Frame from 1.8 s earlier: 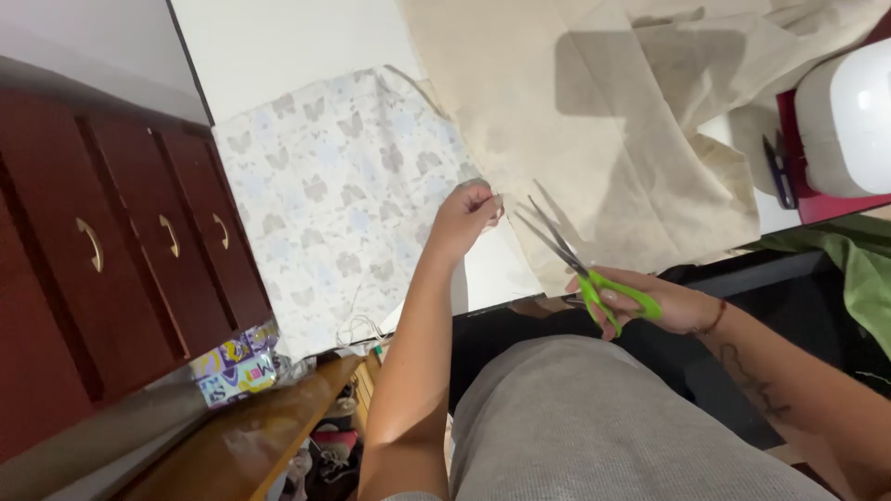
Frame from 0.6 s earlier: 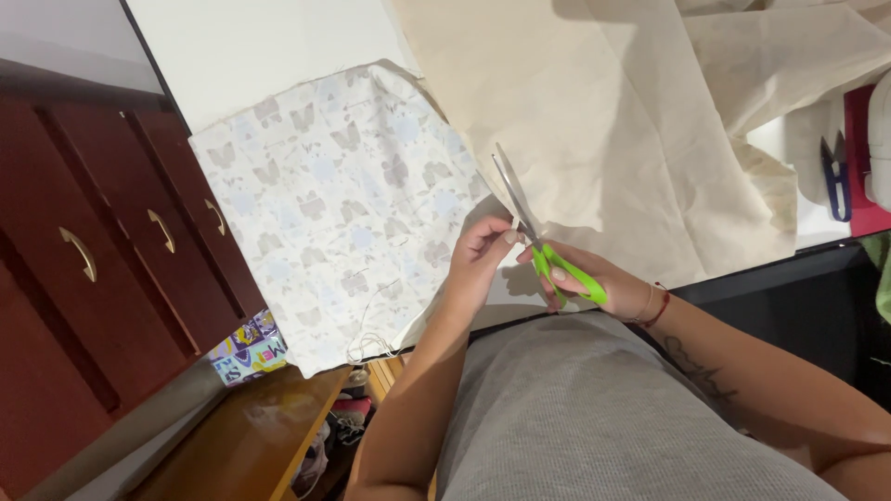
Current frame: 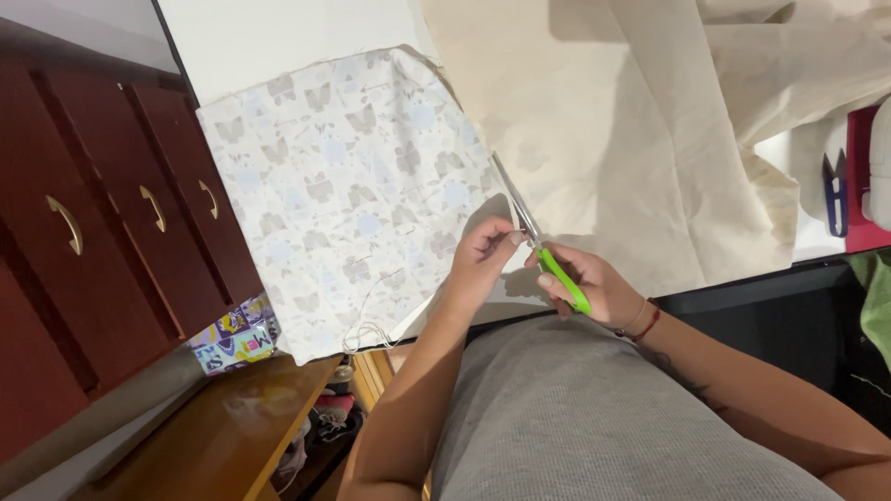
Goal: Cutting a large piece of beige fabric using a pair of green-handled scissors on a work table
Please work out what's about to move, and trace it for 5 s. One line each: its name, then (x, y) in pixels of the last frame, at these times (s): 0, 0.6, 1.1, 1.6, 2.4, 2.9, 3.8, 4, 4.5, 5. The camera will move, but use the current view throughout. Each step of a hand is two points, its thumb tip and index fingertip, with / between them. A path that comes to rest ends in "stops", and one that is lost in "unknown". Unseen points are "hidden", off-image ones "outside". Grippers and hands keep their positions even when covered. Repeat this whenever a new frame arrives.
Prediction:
green-handled scissors: (537, 244) (522, 222) (519, 225) (499, 202) (494, 209) (482, 183) (482, 182) (481, 184) (477, 175) (466, 156)
large beige fabric: (626, 139) (610, 135) (607, 129) (597, 126) (593, 124) (596, 115) (608, 108) (609, 106) stops
left hand: (522, 234)/(519, 232) (522, 243)/(517, 239) (512, 245)/(508, 244) (499, 255)/(499, 257) (497, 264)/(495, 262) (489, 271)/(488, 272) (432, 181)/(420, 191) (451, 126)/(454, 143) (451, 132)/(451, 145) (447, 133)/(451, 146)
right hand: (539, 276)/(536, 278) (517, 254)/(514, 257) (512, 255)/(518, 261) (494, 233)/(496, 236) (485, 239)/(484, 247) (473, 205)/(474, 221) (472, 212)/(476, 216) (469, 217)/(475, 218) (467, 209)/(468, 209) (453, 180)/(459, 192)

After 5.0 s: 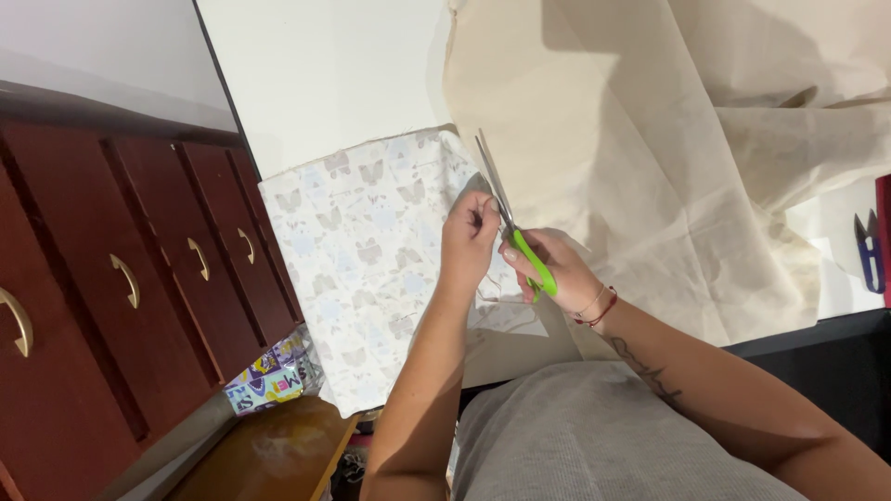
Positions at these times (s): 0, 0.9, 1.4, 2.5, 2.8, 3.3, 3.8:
green-handled scissors: (511, 225) (536, 260) (588, 252) (519, 249) (517, 245) (517, 248) (507, 232)
left hand: (490, 203)/(494, 214) (474, 163)/(483, 170) (491, 181)/(485, 185) (489, 196)/(489, 201) (490, 199)/(489, 203) (487, 199)/(488, 205) (488, 206)/(489, 209)
right hand: (500, 250)/(503, 257) (533, 293)/(522, 290) (608, 282)/(569, 283) (512, 276)/(508, 276) (507, 274)/(508, 276) (509, 282)/(510, 282) (498, 263)/(501, 262)

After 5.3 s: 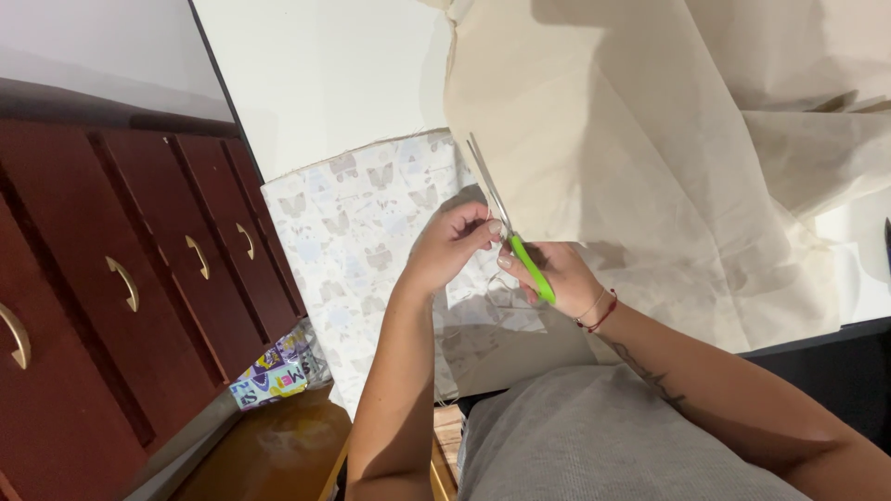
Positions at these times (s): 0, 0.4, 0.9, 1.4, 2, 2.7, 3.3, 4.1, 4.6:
green-handled scissors: (510, 232) (510, 232) (558, 264) (531, 236) (500, 218) (523, 274) (616, 285) (561, 308) (504, 286)
large beige fabric: (657, 181) (655, 178) (656, 178) (660, 178) (651, 178) (659, 172) (648, 177) (623, 207) (619, 198)
left hand: (500, 228)/(499, 229) (493, 211)/(495, 216) (476, 182)/(478, 189) (485, 198)/(484, 198) (491, 205)/(489, 206) (431, 187)/(433, 188) (429, 159)/(430, 183) (479, 274)/(482, 294) (481, 279)/(484, 277)
right hand: (494, 258)/(521, 288) (495, 259)/(518, 286) (563, 291)/(547, 308) (529, 261)/(538, 276) (492, 244)/(503, 255) (536, 319)/(522, 295) (624, 258)/(614, 260) (584, 313)/(563, 335) (518, 314)/(515, 312)

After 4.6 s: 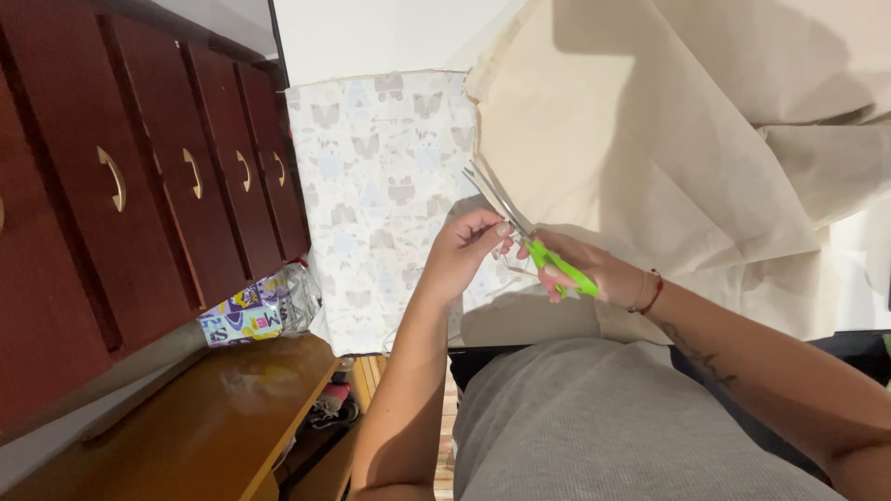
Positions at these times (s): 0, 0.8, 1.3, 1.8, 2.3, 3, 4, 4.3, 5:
green-handled scissors: (529, 239) (523, 244) (521, 253) (520, 249) (511, 230) (504, 241) (487, 229) (486, 227) (475, 214)
large beige fabric: (675, 164) (680, 156) (682, 156) (668, 160) (659, 164) stops
left hand: (507, 228)/(508, 229) (484, 223)/(485, 229) (455, 127)/(467, 127) (491, 211)/(493, 225) (500, 217)/(502, 231) (485, 221)/(486, 231) (449, 191)/(458, 200) (461, 183)/(461, 203) (460, 193)/(459, 221)
right hand: (539, 269)/(532, 271) (532, 281)/(520, 273) (524, 288)/(518, 277) (525, 281)/(515, 275) (526, 262)/(514, 266) (502, 277)/(492, 268) (479, 264)/(474, 252) (476, 259)/(472, 249) (467, 246)/(468, 251)

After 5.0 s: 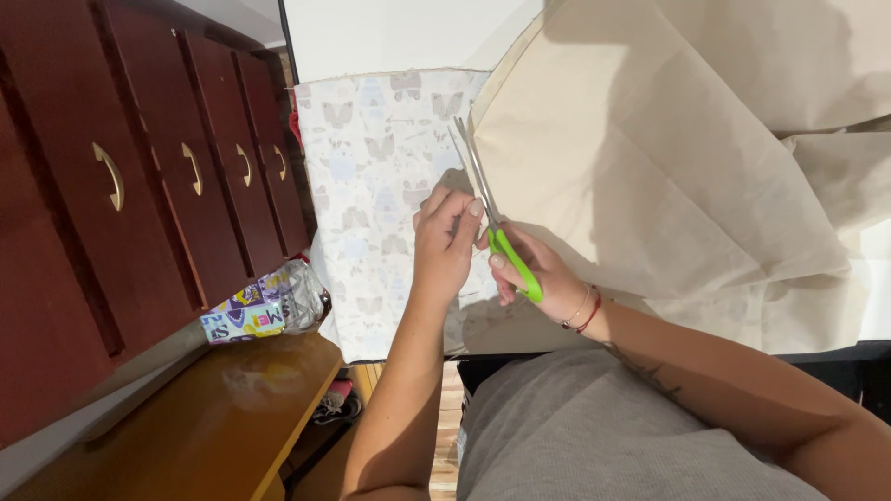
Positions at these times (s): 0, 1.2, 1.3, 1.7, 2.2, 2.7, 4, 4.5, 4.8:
green-handled scissors: (493, 223) (482, 216) (480, 216) (653, 296) outside (846, 327) (534, 432) (569, 468) outside
large beige fabric: (682, 170) (683, 166) (685, 167) (701, 160) (701, 160) (715, 167) (695, 146) (705, 139) (718, 150)
left hand: (478, 201)/(477, 229) (475, 216)/(471, 236) (468, 216)/(471, 238) (409, 300)/(417, 304) (468, 192)/(461, 155) (493, 205)/(471, 231) (498, 302)/(505, 279) (513, 303)/(491, 266) (519, 325)/(519, 275)
right hand: (485, 256)/(484, 260) (468, 238)/(467, 250) (464, 241)/(466, 250) (610, 314)/(608, 260) (760, 257)/(803, 235) (747, 244)/(783, 218) (566, 275)/(531, 249) (587, 300)/(560, 295) (591, 323)/(579, 318)

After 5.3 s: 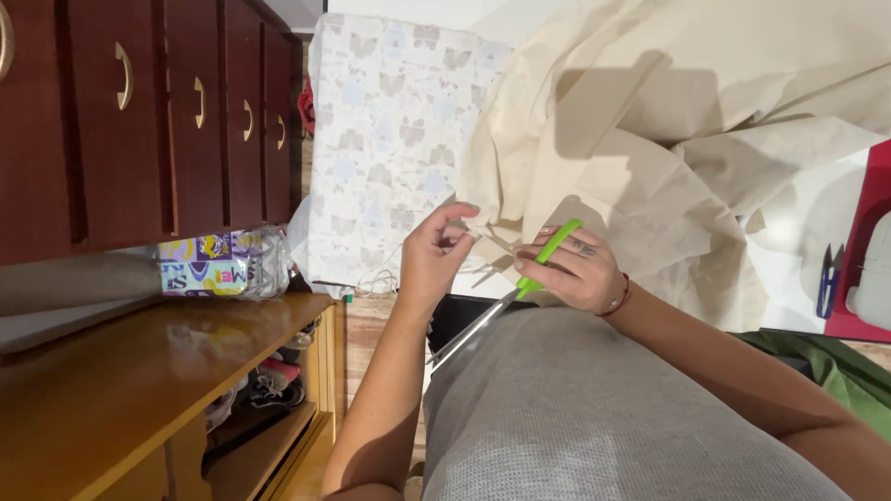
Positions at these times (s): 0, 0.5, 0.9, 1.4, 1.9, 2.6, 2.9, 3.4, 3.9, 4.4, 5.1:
green-handled scissors: (511, 296) (529, 137) (536, 133) (620, 198) (641, 194) (710, 134) (726, 197) (718, 194) stops
large beige fabric: (654, 146) (666, 145) (659, 141) (664, 140) (661, 140) (684, 165) (673, 146) (705, 182) (697, 176) stops
dark blue thread snips: (828, 281) (828, 281) (828, 281) (828, 281) (828, 281) (828, 281) (828, 281) (822, 286) (754, 248) (640, 232) (633, 229)
left hand: (471, 239)/(476, 214) (486, 227)/(468, 195) (497, 219)/(490, 210) (516, 227)/(517, 221) (521, 231)/(519, 230) (537, 231)/(516, 244) (559, 227)/(538, 230) (589, 229)/(579, 225) (585, 228)/(577, 227) (598, 243)/(590, 237) (603, 240)/(595, 240)
right hand: (518, 274)/(511, 266) (531, 183)/(538, 129) (527, 186)/(531, 123) (575, 225)/(590, 175) (591, 219)/(610, 175) (691, 197)/(712, 132) (697, 239)/(730, 198) (810, 301)/(835, 269) (729, 267)/(751, 220) (704, 221)/(653, 221) (692, 234)/(654, 214)

